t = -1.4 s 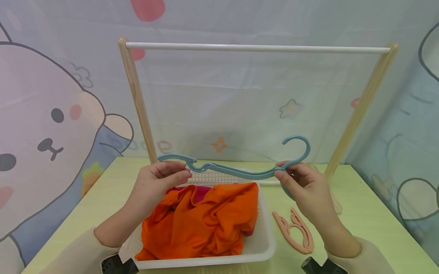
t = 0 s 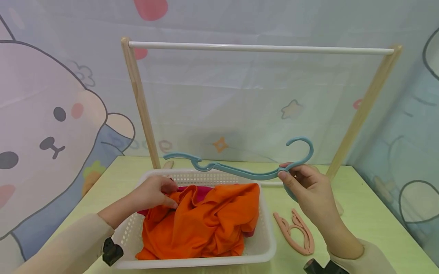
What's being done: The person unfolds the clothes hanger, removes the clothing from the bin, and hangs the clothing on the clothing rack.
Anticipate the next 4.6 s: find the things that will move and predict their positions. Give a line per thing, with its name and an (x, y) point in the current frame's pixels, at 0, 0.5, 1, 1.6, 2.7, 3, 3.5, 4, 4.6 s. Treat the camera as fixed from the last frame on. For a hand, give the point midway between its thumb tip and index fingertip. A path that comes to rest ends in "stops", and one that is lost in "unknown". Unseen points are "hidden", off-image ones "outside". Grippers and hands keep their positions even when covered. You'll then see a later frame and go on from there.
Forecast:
blue folding hanger: (283, 170) (284, 171) (285, 170) (287, 169) (279, 173) (277, 174) (266, 176) (257, 175) (249, 176)
orange T-shirt: (202, 221) (202, 221) (199, 219) (194, 213) (193, 218) (193, 218) (195, 218) stops
left hand: (180, 194) (178, 192) (172, 168) (173, 151) (189, 169) (198, 172) (216, 178) (228, 180) (235, 182)
right hand: (274, 170) (276, 169) (276, 170) (279, 167) (272, 172) (269, 173) (260, 175) (250, 175) (243, 175)

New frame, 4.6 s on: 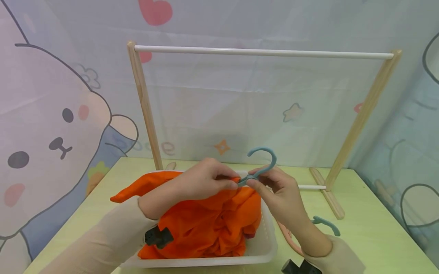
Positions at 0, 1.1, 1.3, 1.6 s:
blue folding hanger: (251, 177) (248, 171) (242, 161) (236, 142)
orange T-shirt: (200, 215) (201, 212) (199, 208) (199, 201)
left hand: (237, 183) (241, 176) (236, 166) (232, 148)

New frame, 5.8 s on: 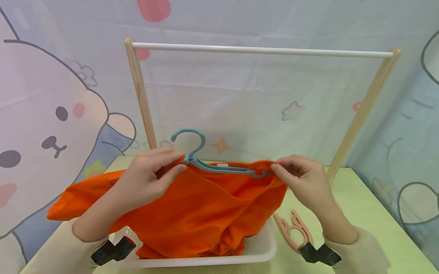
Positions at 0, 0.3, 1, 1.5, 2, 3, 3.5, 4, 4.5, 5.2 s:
blue folding hanger: (189, 159) (204, 158) (226, 156) (228, 161) (229, 163) (236, 154) (236, 154) (238, 152) stops
orange T-shirt: (192, 208) (199, 208) (210, 209) (212, 212) (213, 213) (216, 216) (216, 216) (218, 216) (219, 212) (220, 211)
left hand: (189, 167) (202, 166) (224, 163) (226, 169) (226, 171) (202, 170) (193, 175) (186, 174) stops
right hand: (268, 165) (258, 167) (239, 171) (244, 173) (246, 176) (258, 171) (259, 172) (263, 172) (271, 171) (279, 176)

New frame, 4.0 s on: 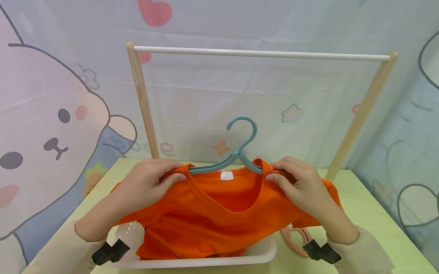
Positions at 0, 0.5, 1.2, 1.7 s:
blue folding hanger: (237, 153) (234, 149) (236, 151) (250, 141)
orange T-shirt: (218, 217) (219, 213) (220, 212) (222, 206)
left hand: (187, 175) (184, 172) (185, 173) (170, 169)
right hand: (263, 174) (270, 173) (279, 177) (291, 168)

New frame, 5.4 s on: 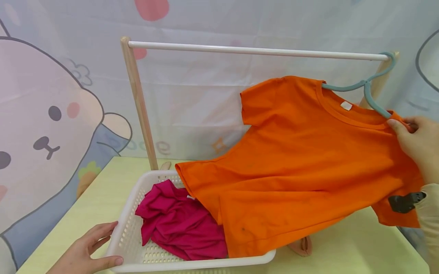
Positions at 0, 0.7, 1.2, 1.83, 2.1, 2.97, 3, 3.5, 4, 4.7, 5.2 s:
blue folding hanger: (366, 82) (353, 83) stops
orange T-shirt: (309, 164) (302, 167) (306, 166) (306, 166) (306, 166) (305, 165) (305, 165) (307, 161) (314, 157) (335, 150) (342, 146)
right hand: (387, 123) (372, 117) (313, 144) (262, 186) (252, 198) (250, 200) (250, 199) (252, 193) (262, 183) (294, 160) (309, 157)

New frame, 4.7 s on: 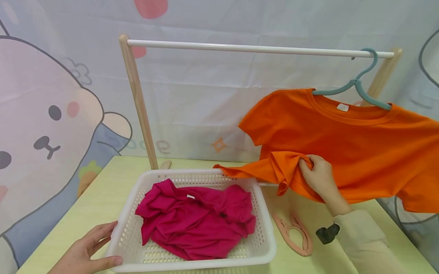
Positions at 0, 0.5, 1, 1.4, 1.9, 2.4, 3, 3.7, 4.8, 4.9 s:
orange T-shirt: (336, 148) (343, 145) (344, 144) (344, 148) (340, 153) stops
right hand: (295, 158) (309, 156) (323, 157) (327, 165) (321, 183) (320, 185) (313, 185) (296, 203) (289, 220) (289, 221)

